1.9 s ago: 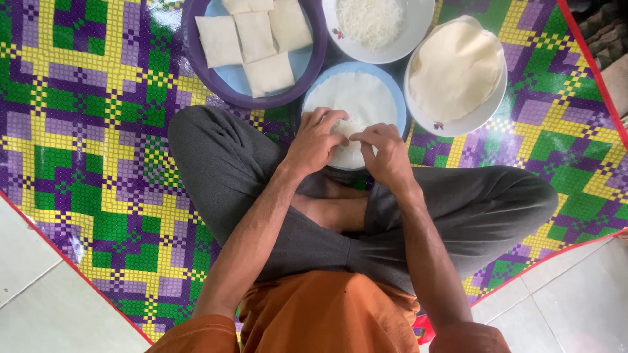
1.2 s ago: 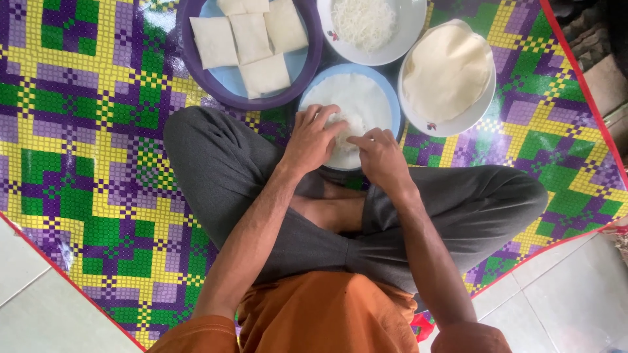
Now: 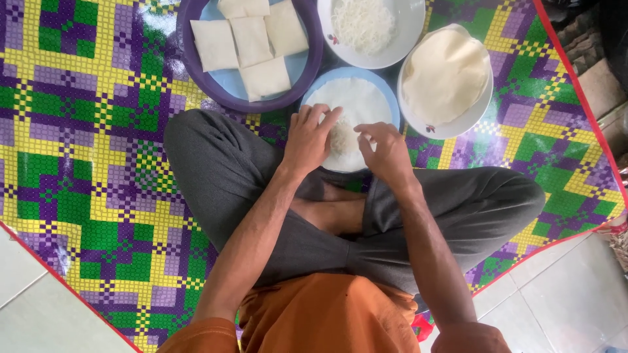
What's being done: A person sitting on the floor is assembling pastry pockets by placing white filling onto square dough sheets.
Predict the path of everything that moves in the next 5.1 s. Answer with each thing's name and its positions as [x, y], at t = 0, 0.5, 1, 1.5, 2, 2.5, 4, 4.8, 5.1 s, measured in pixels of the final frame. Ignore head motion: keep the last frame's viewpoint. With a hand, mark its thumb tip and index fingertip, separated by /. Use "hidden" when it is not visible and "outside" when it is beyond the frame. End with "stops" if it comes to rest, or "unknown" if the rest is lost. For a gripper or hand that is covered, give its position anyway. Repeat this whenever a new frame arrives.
small mound of white shredded filling: [341, 138] [343, 138] [346, 138] [350, 138] [353, 137] [354, 131] stops
pinch of white shredded filling: hidden hidden hidden hidden hidden [384, 33] outside [396, 5] [397, 8]
left hand: [328, 129]/[342, 113] [331, 134]/[340, 128] [343, 145]/[348, 128] [349, 142]/[350, 135] [354, 137]/[358, 129] [364, 122]/[354, 127] outside [383, 7]/outside [378, 11]/[384, 1]
right hand: [364, 137]/[357, 127] [355, 141]/[358, 136] [367, 134]/[361, 125] [358, 143]/[357, 134] [364, 138]/[362, 130] [377, 43]/[382, 19] [384, 17]/outside [413, 7]/outside [419, 7]/outside

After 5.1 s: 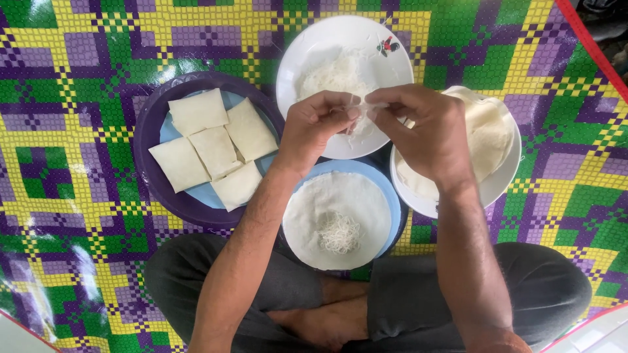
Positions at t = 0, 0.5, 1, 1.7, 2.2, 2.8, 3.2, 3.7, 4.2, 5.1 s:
small mound of white shredded filling: [339, 232] [339, 232] [339, 232] [339, 232] [339, 232] [339, 232] [318, 237] [323, 220] [321, 225] [333, 228]
pinch of white shredded filling: [360, 110] [399, 104] [335, 108] [365, 111] [359, 116] [376, 231] [362, 326] [316, 261] hidden hidden
left hand: [339, 111]/[344, 98] [333, 105]/[336, 93] [330, 107]/[336, 97] [357, 106]/[363, 91] [362, 125]/[357, 117] [321, 255]/[327, 247] [299, 244]/[312, 227] [308, 228]/[310, 223] [308, 231]/[311, 227] [317, 240]/[322, 233]
right hand: [388, 109]/[384, 96] [407, 101]/[404, 90] [368, 112]/[361, 99] [385, 109]/[376, 103] [374, 121]/[365, 113] [381, 230]/[372, 225] [362, 328]/[357, 304] [323, 264]/[312, 251] [328, 241]/[317, 236] [347, 229]/[329, 220]

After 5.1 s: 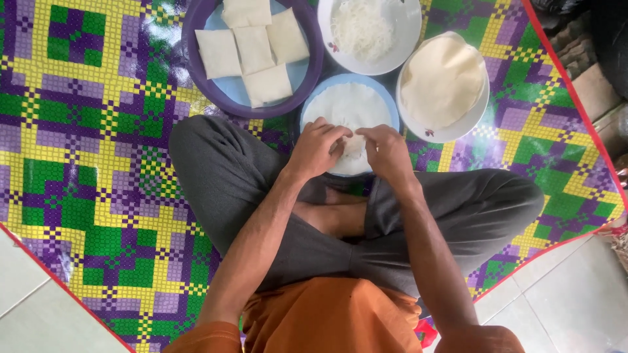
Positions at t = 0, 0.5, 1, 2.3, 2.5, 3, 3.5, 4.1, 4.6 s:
left hand: [344, 144]/[350, 137] [343, 142]/[349, 126] [345, 143]/[348, 144] [344, 130]/[346, 119] [349, 132]/[352, 122] [345, 132]/[345, 126] [344, 129]/[344, 120] [350, 133]/[347, 122] [348, 152]/[351, 128]
right hand: [370, 136]/[356, 128] [368, 148]/[356, 143] [373, 138]/[360, 127] [381, 138]/[376, 128] [375, 139]/[370, 130] [378, 142]/[372, 132] [376, 119]/[364, 109] [379, 130]/[374, 114] [370, 150]/[367, 125]

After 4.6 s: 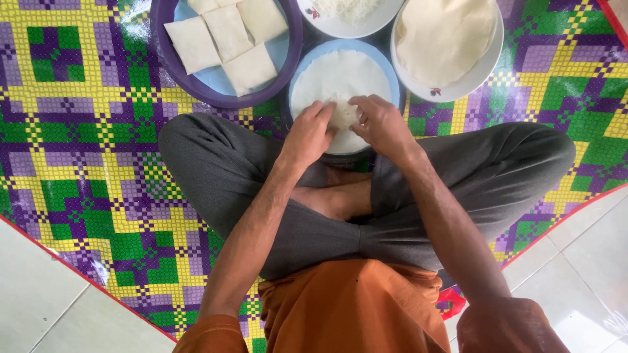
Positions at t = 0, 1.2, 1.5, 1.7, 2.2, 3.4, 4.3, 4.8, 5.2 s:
small mound of white shredded filling: [343, 116] [344, 114] [344, 118] [344, 116] [342, 119] [341, 121] [345, 109] [341, 101] [341, 101]
left hand: [334, 131]/[334, 104] [334, 106]/[338, 103] [339, 105]/[340, 102] [331, 107]/[331, 102] [335, 113]/[335, 108] [332, 123]/[336, 108] [335, 109]/[334, 100] [342, 22]/[336, 20] outside
right hand: [356, 125]/[350, 99] [358, 110]/[348, 105] [357, 111]/[347, 107] [371, 109]/[360, 103] [360, 114]/[350, 110] [361, 124]/[350, 117] [370, 67]/[363, 60] outside outside

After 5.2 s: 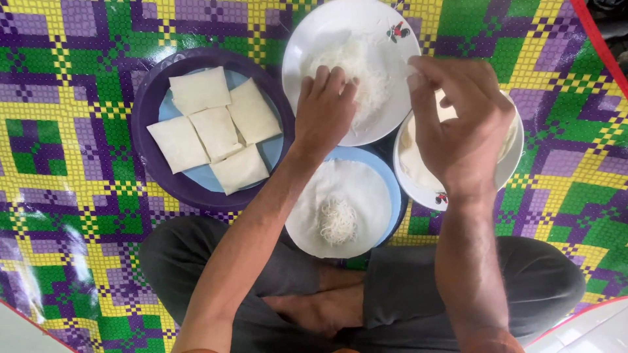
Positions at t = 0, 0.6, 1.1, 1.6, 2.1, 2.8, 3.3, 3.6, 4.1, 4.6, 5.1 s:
small mound of white shredded filling: [337, 221] [337, 221] [337, 221] [337, 221] [337, 221] [337, 221] [337, 221] [337, 221] [323, 226] [320, 229] [330, 215]
pinch of white shredded filling: [410, 75] [394, 86] [371, 94] [411, 84] [375, 99] [374, 99] [371, 95] [383, 121] [395, 284] [317, 256] hidden
left hand: [353, 98]/[352, 82] [361, 93]/[363, 83] [362, 107]/[378, 78] [352, 98]/[360, 87] [372, 100]/[386, 86] [370, 104]/[367, 91] [353, 98]/[357, 85] [367, 159]/[370, 152] [310, 232]/[327, 216] [307, 220]/[313, 213] [319, 213]/[321, 209]
right hand: [418, 76]/[417, 62] [402, 91]/[401, 78] [370, 108]/[371, 88] [411, 95]/[416, 73] [377, 116]/[366, 93] [385, 100]/[381, 93] [394, 90]/[388, 82] [392, 103]/[386, 93] [408, 285]/[401, 277] [327, 259]/[316, 249] [343, 268]/[322, 255]

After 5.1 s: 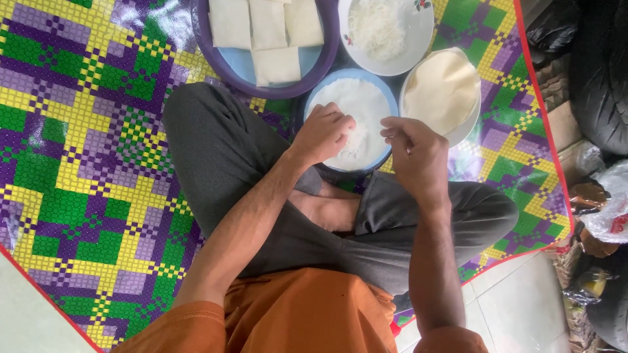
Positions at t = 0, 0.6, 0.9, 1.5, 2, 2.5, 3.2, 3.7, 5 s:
thin round white pastry wrapper: [349, 124] [349, 124] [349, 124] [349, 124] [349, 124] [360, 126] stops
small mound of white shredded filling: [354, 138] [358, 137] [353, 138] [351, 142] [358, 138] [365, 136] [367, 138] [370, 140] [371, 143]
left hand: [347, 132]/[352, 128] [348, 131]/[353, 124] [348, 131]/[355, 123] [348, 131]/[357, 127] [353, 128]/[359, 119] [360, 130]/[371, 118] [367, 130]/[362, 125] [371, 132]/[367, 124] [375, 151]/[378, 139]
right hand: [400, 132]/[385, 122] [378, 133]/[376, 122] [365, 129]/[361, 123] [365, 143]/[358, 135] [395, 140]/[393, 132] [398, 146]/[408, 132] [401, 143]/[402, 139] stops

